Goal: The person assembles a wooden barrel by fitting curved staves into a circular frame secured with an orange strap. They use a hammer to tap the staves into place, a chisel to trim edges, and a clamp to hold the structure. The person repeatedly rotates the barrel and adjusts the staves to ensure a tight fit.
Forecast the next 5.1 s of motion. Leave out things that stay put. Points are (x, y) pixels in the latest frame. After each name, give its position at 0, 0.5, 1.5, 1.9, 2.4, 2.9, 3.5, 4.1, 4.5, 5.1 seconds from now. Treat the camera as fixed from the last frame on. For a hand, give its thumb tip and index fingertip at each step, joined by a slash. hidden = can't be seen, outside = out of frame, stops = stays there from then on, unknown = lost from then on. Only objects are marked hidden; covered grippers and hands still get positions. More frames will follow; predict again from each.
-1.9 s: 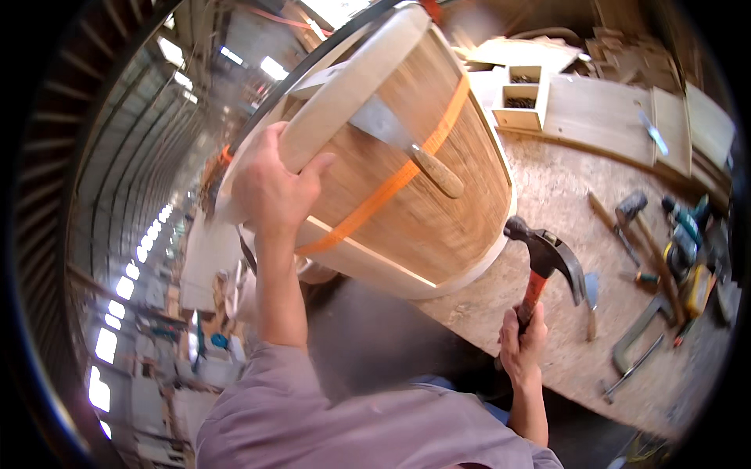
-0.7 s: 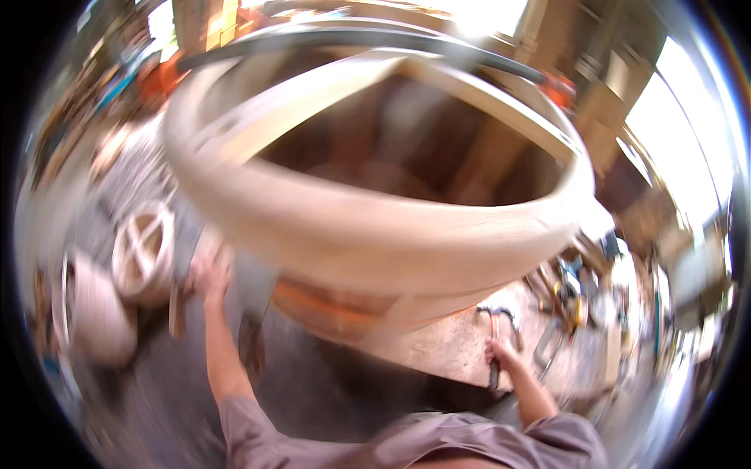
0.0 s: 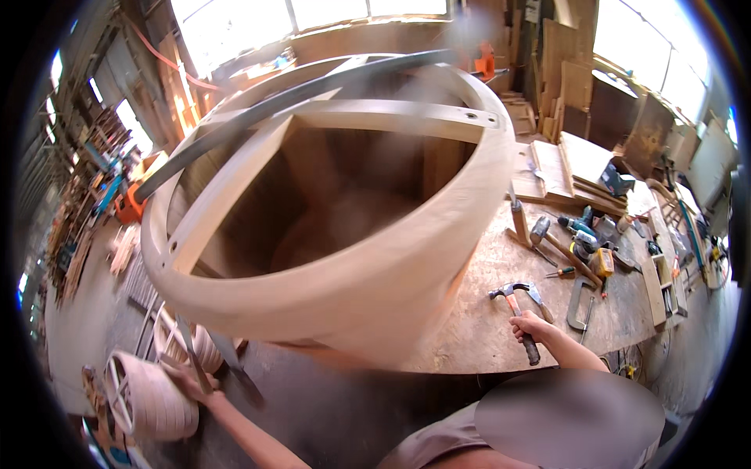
claw hammer with orange and black handle: (519, 314) (565, 194) (556, 67) (558, 75) (530, 76) hidden hidden (493, 115) (392, 117) (420, 132)
rectangular wooden block: (174, 366) (419, 121) (458, 116) (443, 162) (456, 171) (471, 184) (430, 202) (313, 222) (274, 213) (264, 262)
left hand: (178, 367)/(181, 367) (423, 182)/(343, 120) (471, 150)/(397, 118) (432, 208)/(360, 196) (432, 215)/(364, 213) (441, 229)/(374, 223) (400, 251)/(341, 217) (275, 286)/(249, 186) (228, 273)/(224, 189) (240, 298)/(233, 234)
right hand: (509, 322)/(514, 324) (574, 223)/(565, 219) (588, 94)/(578, 87) (595, 95)/(568, 78) (582, 118)/(547, 78) (603, 121)/(570, 79) (605, 107)/(572, 67) (565, 176)/(552, 163) (491, 177)/(460, 125) (539, 261)/(525, 217)

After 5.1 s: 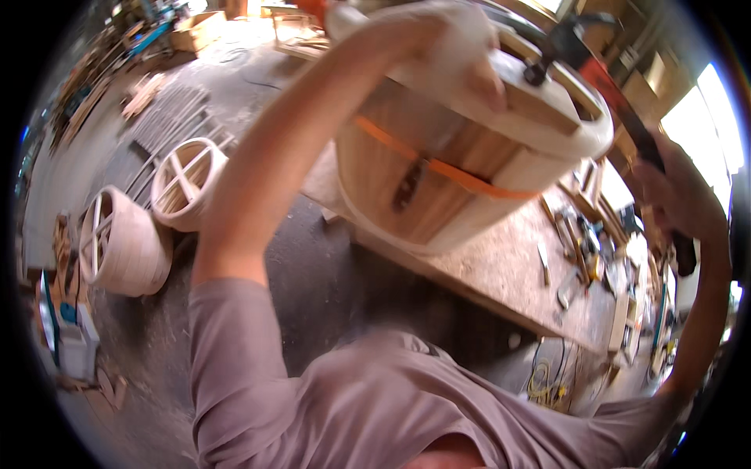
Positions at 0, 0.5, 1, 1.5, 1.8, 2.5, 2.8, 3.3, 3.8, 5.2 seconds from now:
wooden barrel with orange strap and clamp: (464, 141) (464, 141) (464, 141) (464, 141) (464, 141) (464, 141) (464, 119) (458, 115) (453, 107) (562, 201)
claw hammer with orange and black handle: (616, 103) (710, 136) (714, 202) (575, 98) (583, 293) (402, 274) (375, 212) (432, 221) (531, 179) (560, 272)
rectangular wooden block: (528, 100) (479, 70) (421, 43) (435, 39) (310, 126) (302, 144) stops
left hand: (491, 109)/(476, 71) (426, 80)/(435, 36) (371, 45)/(391, 35) (381, 49)/(414, 21) (287, 137)/(291, 92) (358, 15)/(371, 9) outside/(391, 2) outside (336, 25)/(330, 27) (555, 210)/(598, 154)
right hand: (638, 166)/(633, 153) (677, 88)/(673, 92) (639, 142)/(644, 134) (560, 152)/(571, 163) (561, 274)/(548, 293) (415, 260)/(427, 264) (389, 200)/(410, 225) (401, 196)/(420, 206) (514, 171)/(510, 171) (528, 266)/(532, 262)

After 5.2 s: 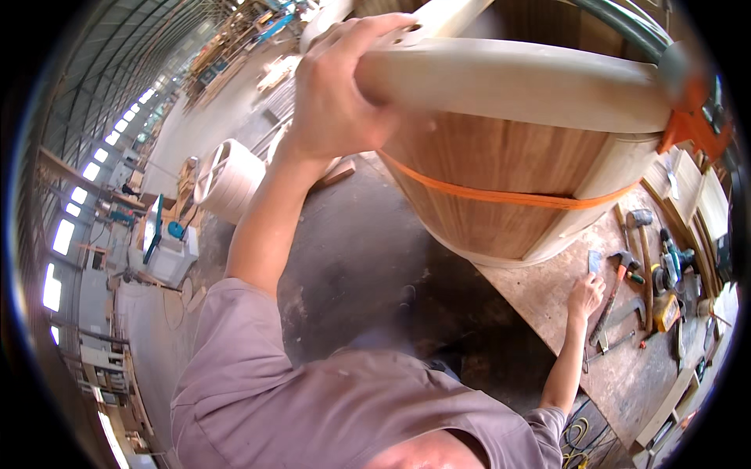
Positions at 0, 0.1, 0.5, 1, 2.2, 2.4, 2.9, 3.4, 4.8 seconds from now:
wooden barrel with orange strap and clamp: (522, 135) (513, 141) (470, 158) (472, 147) (458, 134) (444, 136) (445, 135) (437, 145) (446, 144)
small putty knife with wooden handle: (593, 272) (591, 269) (525, 307) (455, 284) (545, 292) (558, 293) stops
left hand: (422, 118)/(414, 19) (415, 118)/(411, 24) (387, 85)/(368, 13) (387, 73)/(386, 6) (409, 89)/(411, 32) (461, 93)/(440, 33) (467, 94)/(451, 29) (431, 75)/(403, 21) (366, 66)/(362, 41)
right hand: (585, 282)/(591, 277) (588, 281)/(593, 275) (520, 313)/(531, 302) (451, 290)/(466, 277) (481, 128)/(489, 79) (499, 105)/(475, 19) (524, 95)/(479, 10) (480, 99)/(486, 18) (427, 60)/outside

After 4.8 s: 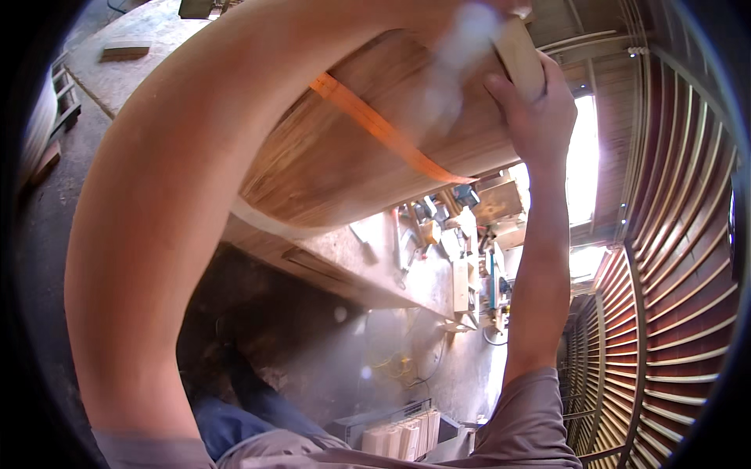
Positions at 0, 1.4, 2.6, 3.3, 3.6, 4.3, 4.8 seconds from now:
wooden barrel with orange strap and clamp: (381, 117) (416, 120) (413, 131) (426, 89) (459, 82) (461, 76) (427, 91)
small putty knife with wooden handle: (363, 240) (363, 240) (396, 244) (461, 113) (466, 120) (465, 118) (459, 135)
left hand: (482, 49)/(488, 25) (460, 77)/(506, 36) (452, 62)/(509, 47) (439, 80)/(496, 48) (451, 90)/(518, 66) (459, 91)/(508, 60) (448, 93)/(511, 57)
right hand: (489, 76)/(526, 51) (482, 115)/(518, 84) (371, 252)/(384, 240) (400, 125)/(443, 101) (403, 132)/(445, 109) (408, 126)/(449, 119) (370, 215)/(408, 203)

